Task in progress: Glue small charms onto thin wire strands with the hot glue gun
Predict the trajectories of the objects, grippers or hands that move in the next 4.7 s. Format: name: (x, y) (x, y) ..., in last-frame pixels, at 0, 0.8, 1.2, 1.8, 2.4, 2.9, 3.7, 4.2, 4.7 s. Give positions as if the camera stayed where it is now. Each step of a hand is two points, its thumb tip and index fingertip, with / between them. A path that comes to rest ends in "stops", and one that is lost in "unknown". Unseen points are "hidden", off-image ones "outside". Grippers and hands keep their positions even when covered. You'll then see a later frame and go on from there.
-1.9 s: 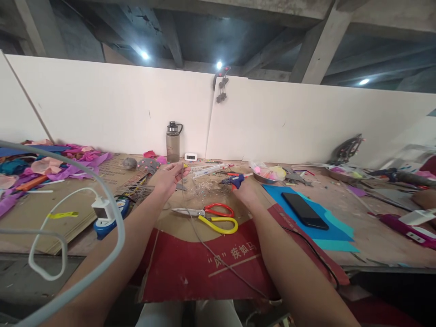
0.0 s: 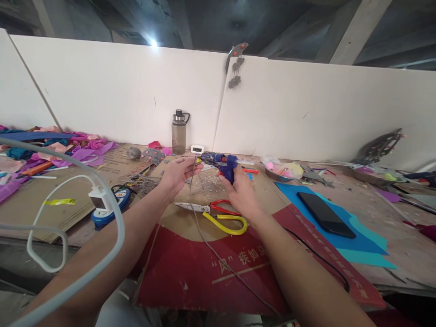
blue hot glue gun: (223, 163) (223, 164) (223, 164) (223, 164) (223, 164) (226, 163) (229, 182) hidden hidden
small yellow charm on a thin grey strand: (198, 161) (197, 159) (198, 161) (199, 162) (198, 161) (191, 159) (200, 163) (211, 168) (211, 169)
left hand: (196, 158)/(197, 160) (195, 156)/(195, 159) (196, 158)/(196, 160) (197, 159)/(196, 161) (195, 158)/(195, 161) (190, 156)/(191, 158) (200, 161)/(199, 165) (210, 167)/(210, 168) (212, 167)/(211, 168)
right hand: (222, 175)/(224, 162) (222, 175)/(224, 167) (221, 175)/(224, 166) (221, 176)/(224, 168) (222, 176)/(223, 169) (223, 175)/(223, 168) (232, 175)/(234, 177) (213, 172)/(217, 168) (215, 170)/(214, 177)

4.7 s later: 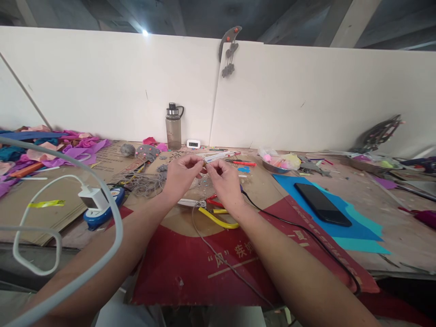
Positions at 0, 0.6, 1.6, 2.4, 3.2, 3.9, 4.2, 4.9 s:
blue hot glue gun: hidden hidden hidden hidden (223, 180) (225, 177) (232, 167) (219, 155)
small yellow charm on a thin grey strand: (205, 164) (205, 166) (212, 169) (211, 172) (192, 160) (183, 148) (187, 150) (189, 153)
left hand: (205, 162)/(205, 163) (205, 164)/(204, 165) (213, 172)/(213, 172) (213, 167)/(213, 174) (193, 157)/(192, 160) (183, 146)/(182, 148) (186, 149)/(187, 153) (188, 151)/(189, 156)
right hand: (209, 165)/(208, 172) (209, 164)/(211, 174) (215, 170)/(215, 173) (217, 168)/(215, 173) (209, 175)/(206, 181) (229, 174)/(234, 179) (228, 173)/(232, 176) (215, 170)/(214, 164)

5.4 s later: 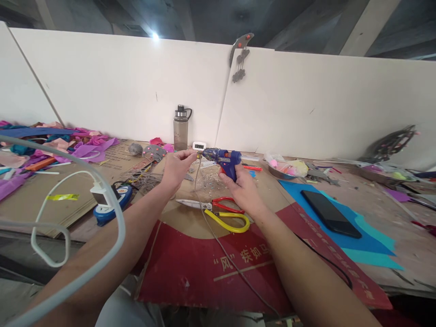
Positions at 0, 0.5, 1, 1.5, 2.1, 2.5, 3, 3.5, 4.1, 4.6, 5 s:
blue hot glue gun: (226, 159) (227, 159) (226, 158) (226, 159) (230, 158) (237, 169) (245, 179) stops
small yellow charm on a thin grey strand: (199, 155) (199, 155) (198, 155) (199, 155) (196, 154) (194, 155) (209, 164) (213, 169) (214, 170) (218, 173) (218, 173)
left hand: (198, 153)/(198, 158) (198, 153)/(197, 158) (199, 153)/(197, 157) (198, 152)/(197, 158) (196, 152)/(194, 157) (194, 154)/(191, 159) (207, 164)/(207, 166) (211, 168)/(212, 169) (211, 169)/(212, 172) (218, 170)/(217, 175) (218, 175)/(219, 175)
right hand: (223, 173)/(221, 165) (222, 173)/(221, 165) (222, 174)/(220, 166) (222, 174)/(220, 166) (222, 173)/(223, 167) (235, 175)/(238, 179) (217, 171)/(223, 165) (222, 169)/(221, 171) (221, 168)/(220, 172) (225, 168)/(222, 172) (222, 172)/(220, 175)

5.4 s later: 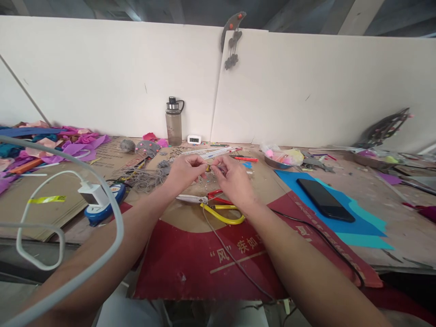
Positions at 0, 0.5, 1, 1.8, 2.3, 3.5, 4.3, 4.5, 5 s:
left hand: (208, 167)/(208, 169) (210, 165)/(209, 168) (212, 164)/(209, 167) (214, 164)/(211, 166) (217, 165)/(214, 168) (207, 162)/(205, 165) stops

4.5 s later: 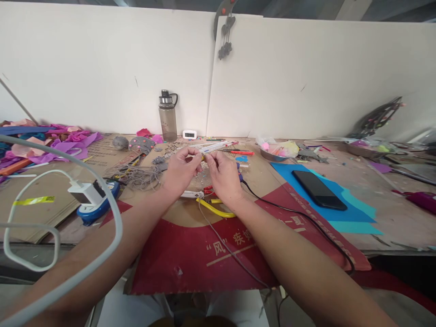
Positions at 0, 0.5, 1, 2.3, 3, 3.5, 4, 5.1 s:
blue hot glue gun: (240, 175) (240, 175) (240, 175) (240, 175) (240, 175) (240, 175) (226, 166) (215, 142)
small yellow charm on a thin grey strand: (203, 157) (202, 157) (207, 158) (205, 161) (174, 139) (178, 137) (185, 139) (184, 139)
left hand: (203, 155)/(201, 158) (201, 157)/(200, 159) (207, 153)/(207, 159) (206, 158)/(204, 159) (172, 137)/(173, 140) (174, 136)/(175, 139) (182, 138)/(182, 140) (183, 139)/(182, 140)
right hand: (208, 155)/(207, 164) (206, 155)/(209, 165) (212, 155)/(211, 161) (208, 159)/(208, 162) (183, 199)/(179, 205) (227, 154)/(226, 160) (225, 167)/(236, 172) (212, 158)/(211, 151)

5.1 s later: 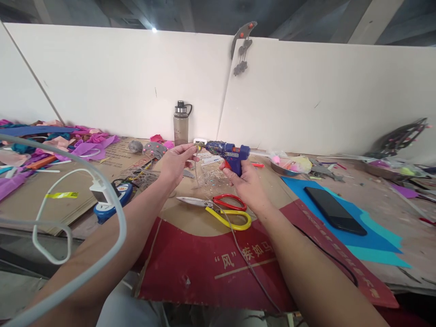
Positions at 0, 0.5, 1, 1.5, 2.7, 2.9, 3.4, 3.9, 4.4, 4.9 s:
blue hot glue gun: (231, 153) (232, 155) (230, 155) (229, 156) (230, 155) (229, 156) (238, 152) (234, 178) (249, 188) hidden
small yellow charm on a thin grey strand: (199, 147) (201, 150) (200, 149) (201, 149) (200, 148) (200, 149) (197, 146) (204, 154) (211, 160) (214, 161)
left hand: (199, 147)/(197, 148) (201, 148)/(199, 151) (200, 147)/(199, 151) (201, 148)/(199, 152) (200, 147)/(197, 150) (200, 148)/(198, 151) (196, 147)/(194, 149) (201, 155)/(202, 155) (210, 159)/(209, 159) (215, 159)/(213, 156)
right hand: (226, 168)/(224, 161) (226, 169)/(224, 161) (225, 170)/(224, 163) (225, 170)/(224, 162) (225, 169)/(225, 163) (225, 170)/(224, 165) (229, 164)/(231, 163) (236, 167)/(241, 171) (214, 163)/(219, 158) (220, 160)/(218, 165)

